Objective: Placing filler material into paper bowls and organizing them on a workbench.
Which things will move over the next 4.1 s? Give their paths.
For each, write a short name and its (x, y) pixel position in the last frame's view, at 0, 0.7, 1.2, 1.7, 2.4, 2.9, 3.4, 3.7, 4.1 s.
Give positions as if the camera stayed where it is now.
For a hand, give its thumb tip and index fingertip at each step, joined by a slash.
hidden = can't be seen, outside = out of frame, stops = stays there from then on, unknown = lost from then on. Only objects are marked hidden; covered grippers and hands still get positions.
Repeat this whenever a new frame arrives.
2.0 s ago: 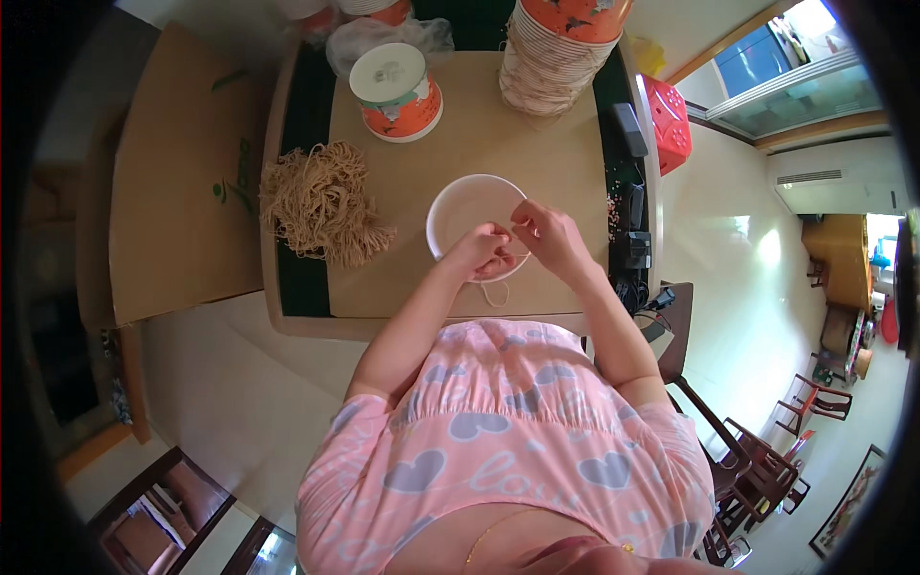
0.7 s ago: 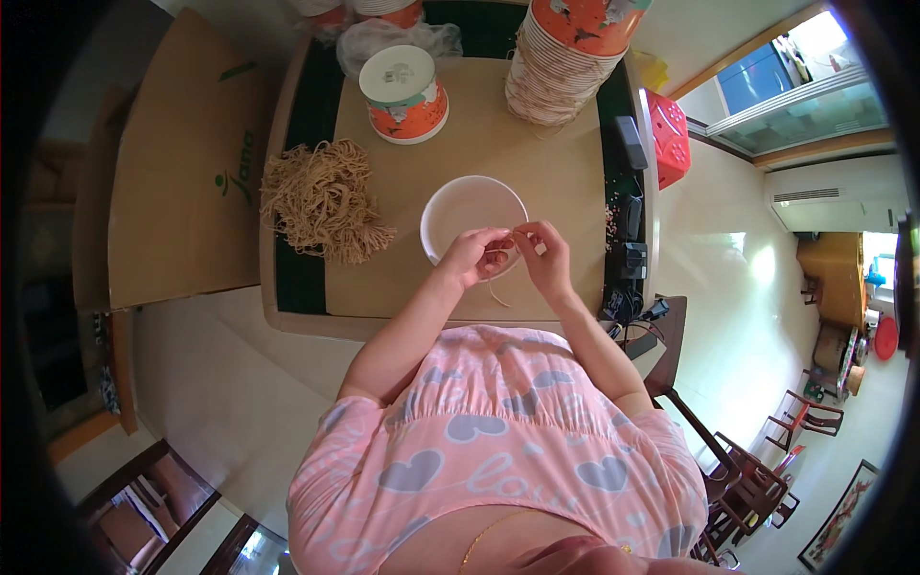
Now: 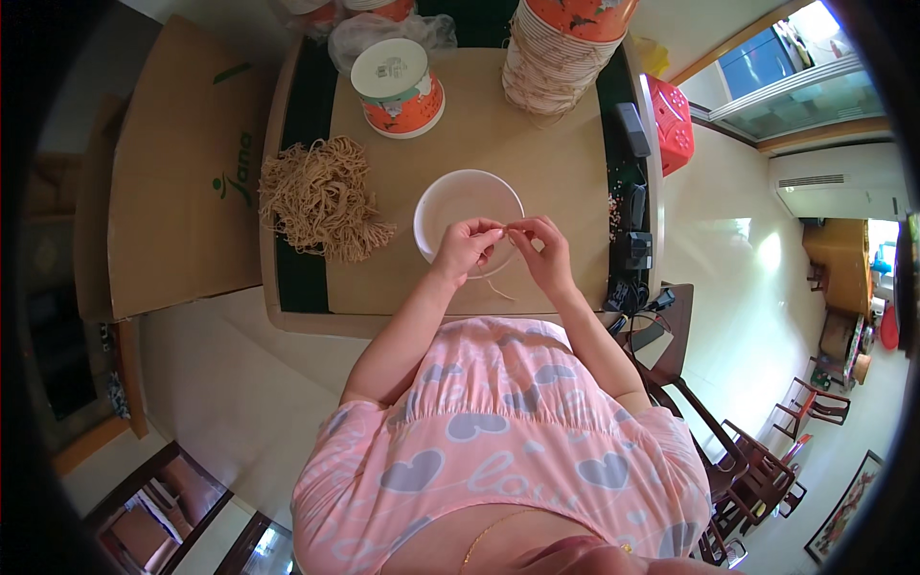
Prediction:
piece of tan twine: (492, 276) (489, 265) (482, 249) (482, 248) (482, 250) (480, 245) (479, 245) (489, 257) (516, 270)
left hand: (498, 230)/(503, 231) (488, 236)/(488, 235) (476, 249)/(474, 245) (475, 248)/(473, 245) (472, 250)/(473, 248) (475, 245)/(474, 240) (472, 248)/(470, 245) (483, 258)/(482, 258) (514, 293)/(516, 292)
right hand: (516, 234)/(514, 226) (505, 242)/(509, 228) (495, 248)/(497, 243) (492, 249)/(495, 246) (491, 248)/(494, 248) (494, 248)/(495, 248) (496, 248)/(496, 245) (500, 256)/(501, 250) (512, 257)/(511, 251)

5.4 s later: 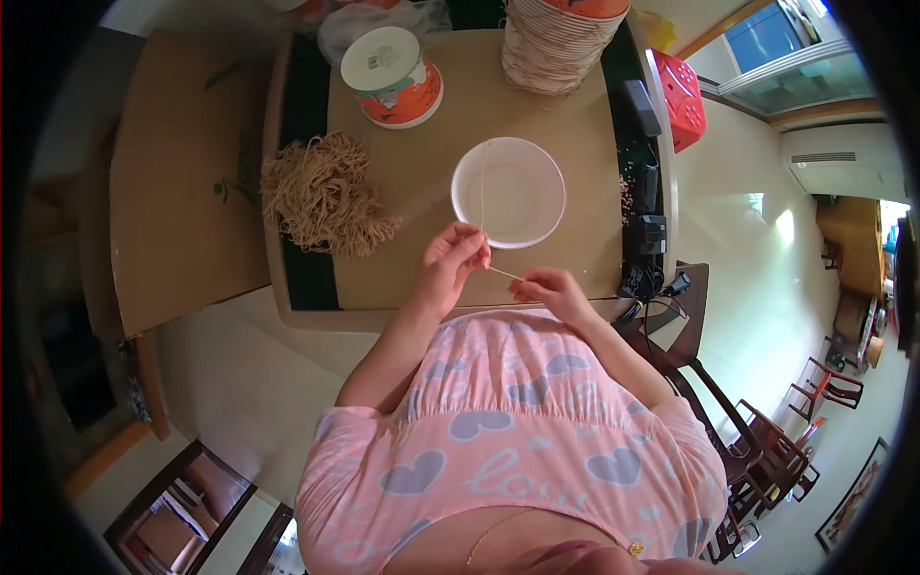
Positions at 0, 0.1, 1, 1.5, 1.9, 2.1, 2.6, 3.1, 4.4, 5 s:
orange paper bowl with white inside: (507, 193) (507, 193) (507, 193) (507, 193) (497, 183) (490, 182) (486, 184) (482, 199) (491, 215) (493, 211)
piece of tan twine: (483, 230) (485, 237) (486, 238) (489, 235) (513, 249) (497, 218) (496, 220) (525, 238) (523, 228) (527, 229)
left hand: (474, 235)/(478, 238) (480, 248)/(483, 248) (533, 272)/(538, 264) (527, 251)/(519, 252) (511, 237)/(513, 229) (499, 220)/(503, 206) (501, 223)/(512, 205) (518, 230)/(522, 225) (533, 256)/(531, 241) (524, 241)/(523, 236)
right hand: (523, 282)/(515, 285) (550, 265)/(539, 263) (542, 270)/(537, 238) (537, 263)/(539, 264) (538, 244)/(540, 248) (527, 224)/(529, 227) (518, 215)/(522, 212) (527, 235)/(530, 234) (530, 224)/(532, 222) (537, 222)/(536, 219)

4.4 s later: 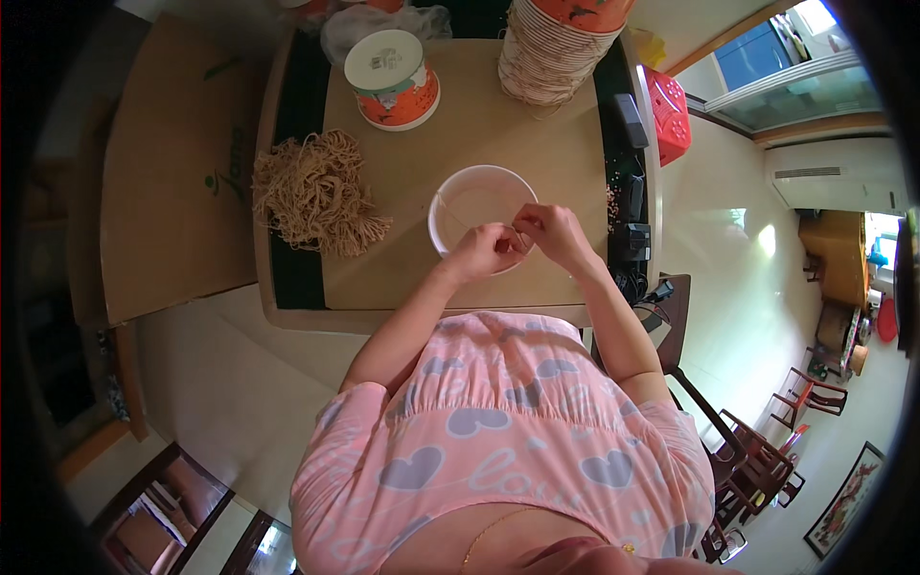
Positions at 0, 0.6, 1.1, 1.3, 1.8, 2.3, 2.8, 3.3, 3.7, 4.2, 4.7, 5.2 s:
orange paper bowl with white inside: (483, 217) (484, 213) (483, 207) (482, 205) (476, 201) (471, 199) (469, 208) (471, 210) (470, 210) (470, 210) (469, 211) (469, 224)
piece of tan twine: (513, 231) (517, 232) (515, 231) (514, 230) (503, 223) (510, 221) (505, 219) (508, 222) (505, 223) (504, 221) (492, 232) (494, 236)
left hand: (522, 259)/(520, 244) (514, 244)/(513, 239) (519, 245)/(521, 241) (516, 245)/(518, 241) (507, 239)/(519, 234) (507, 236)/(507, 231) (499, 211)/(499, 225) (497, 219)/(502, 221) (498, 219)/(503, 217) (497, 225)/(502, 216) (483, 232)/(486, 227) (483, 239)/(484, 235)
right hand: (520, 227)/(522, 225) (527, 225)/(526, 223) (526, 221)/(525, 223) (533, 215)/(524, 211) (510, 226)/(513, 227) (516, 217)/(517, 212) (511, 224)/(511, 220) (518, 223)/(515, 215) (514, 225)/(515, 223) (510, 225)/(512, 222) (504, 236)/(505, 231) (504, 240)/(505, 226)

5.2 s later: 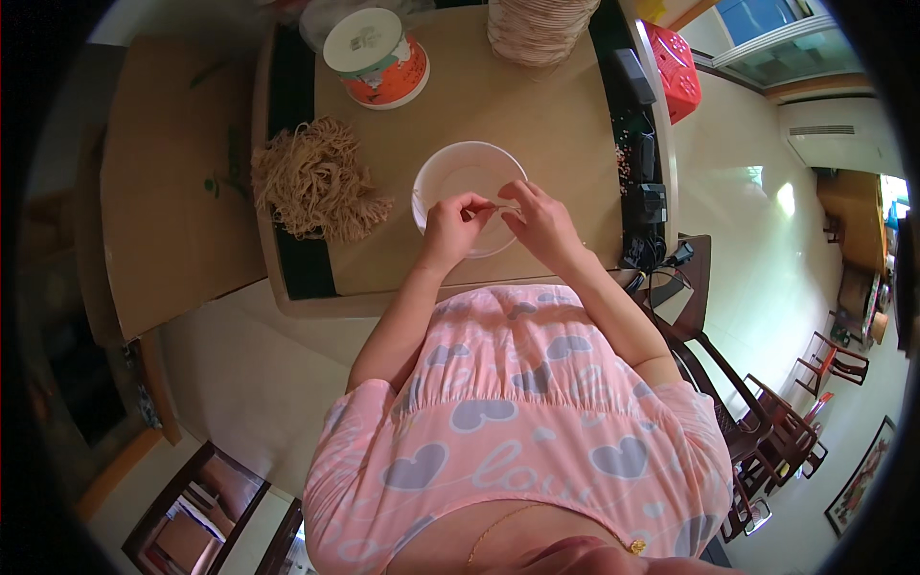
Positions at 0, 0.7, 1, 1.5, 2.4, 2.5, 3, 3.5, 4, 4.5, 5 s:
orange paper bowl with white inside: (470, 197) (470, 197) (470, 197) (468, 198) (466, 207) (469, 210) (487, 216) (508, 254) outside outside outside
piece of tan twine: (497, 207) (494, 208) (494, 207) (492, 211) (508, 209) (508, 204) (480, 180) hidden hidden hidden hidden
left hand: (487, 211)/(488, 207) (487, 212)/(487, 209) (486, 210)/(488, 209) (483, 207)/(481, 205) (488, 215)/(487, 221) (479, 208)/(481, 212) (434, 189)/(431, 189) (460, 225)/(462, 229) outside outside (320, 74)/(311, 70)
right hand: (508, 210)/(508, 196) (506, 212)/(507, 208) (505, 214)/(503, 210) (505, 214)/(507, 213) (526, 213)/(530, 209) (533, 212)/(534, 204) (537, 178)/(535, 169) (535, 211)/(530, 220) outside outside (492, 84)/(480, 68)

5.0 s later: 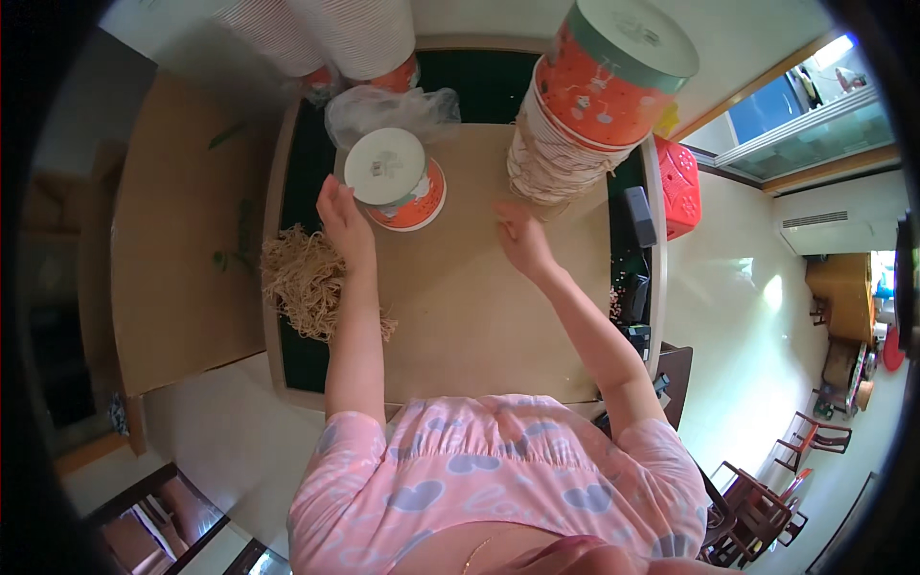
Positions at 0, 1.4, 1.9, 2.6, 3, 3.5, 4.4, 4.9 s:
short stack of orange paper bowls: (395, 178) (440, 195) (434, 239) (412, 292) (365, 209) (453, 180) (402, 221) (402, 221)
orange paper bowl with white inside: hidden hidden hidden (487, 237) (536, 309) (531, 323) (491, 323) (503, 327)
orange paper bowl with white inside: hidden hidden hidden hidden hidden hidden (482, 347) (455, 369)
left hand: (339, 190)/(330, 180) (421, 212)/(419, 207) (428, 236)/(425, 229) (410, 271)/(404, 260) (298, 209)/(306, 190) (399, 188)/(407, 174) (440, 320)/(434, 317) (388, 293)/(386, 287)
right hand: (503, 224)/(494, 206) (445, 228)/(455, 212) (440, 248)/(453, 232) (514, 241)/(527, 225) (579, 292)/(587, 287) (576, 301)/(584, 301) (538, 292)/(542, 287) (574, 298)/(580, 286)

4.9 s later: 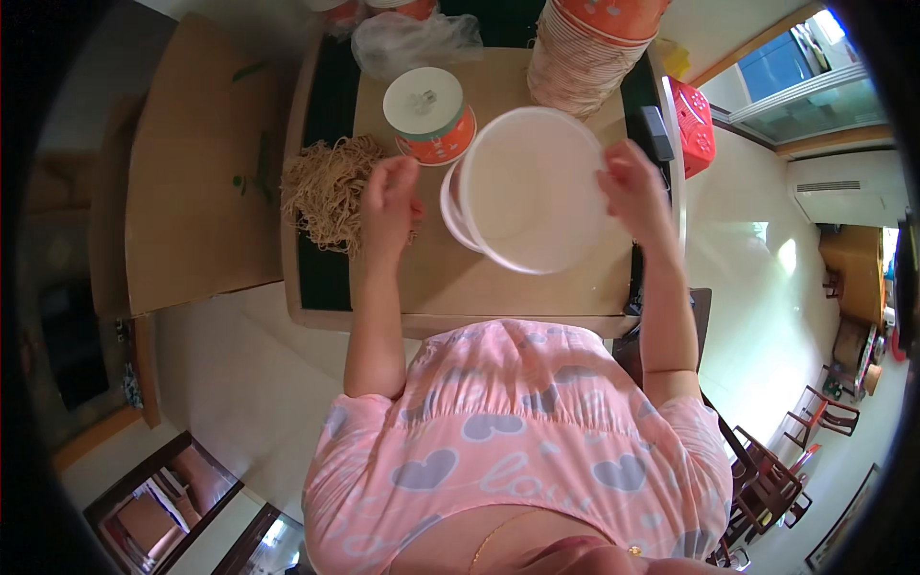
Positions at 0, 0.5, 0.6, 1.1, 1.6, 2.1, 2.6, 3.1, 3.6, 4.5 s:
orange paper bowl with white inside: (535, 190) (603, 186) stops
orange paper bowl with white inside: (474, 206) (474, 206) (474, 206) (474, 206) (474, 206) (474, 206) (474, 206) (474, 206) (497, 198) (472, 210)
piece of tan twine: hidden hidden hidden hidden hidden (306, 188) (397, 291) (516, 265) (543, 270) (516, 272)
left hand: (417, 168)/(414, 168) (376, 214)/(372, 214) (371, 211)/(367, 211) (386, 203)/(386, 197) (384, 196)/(386, 190) (287, 194)/(286, 193) (367, 302)/(356, 300) (514, 257)/(507, 266) (537, 232)/(526, 206) (495, 242)/(495, 220)
right hand: (602, 172)/(607, 162) (648, 200)/(651, 199) (639, 200)/(642, 202) (662, 207)/(662, 201) (654, 212)/(651, 206) (657, 223)/(651, 216) (492, 300)/(486, 247) (523, 270)/(523, 263) (554, 245)/(555, 243) (512, 234)/(515, 225)

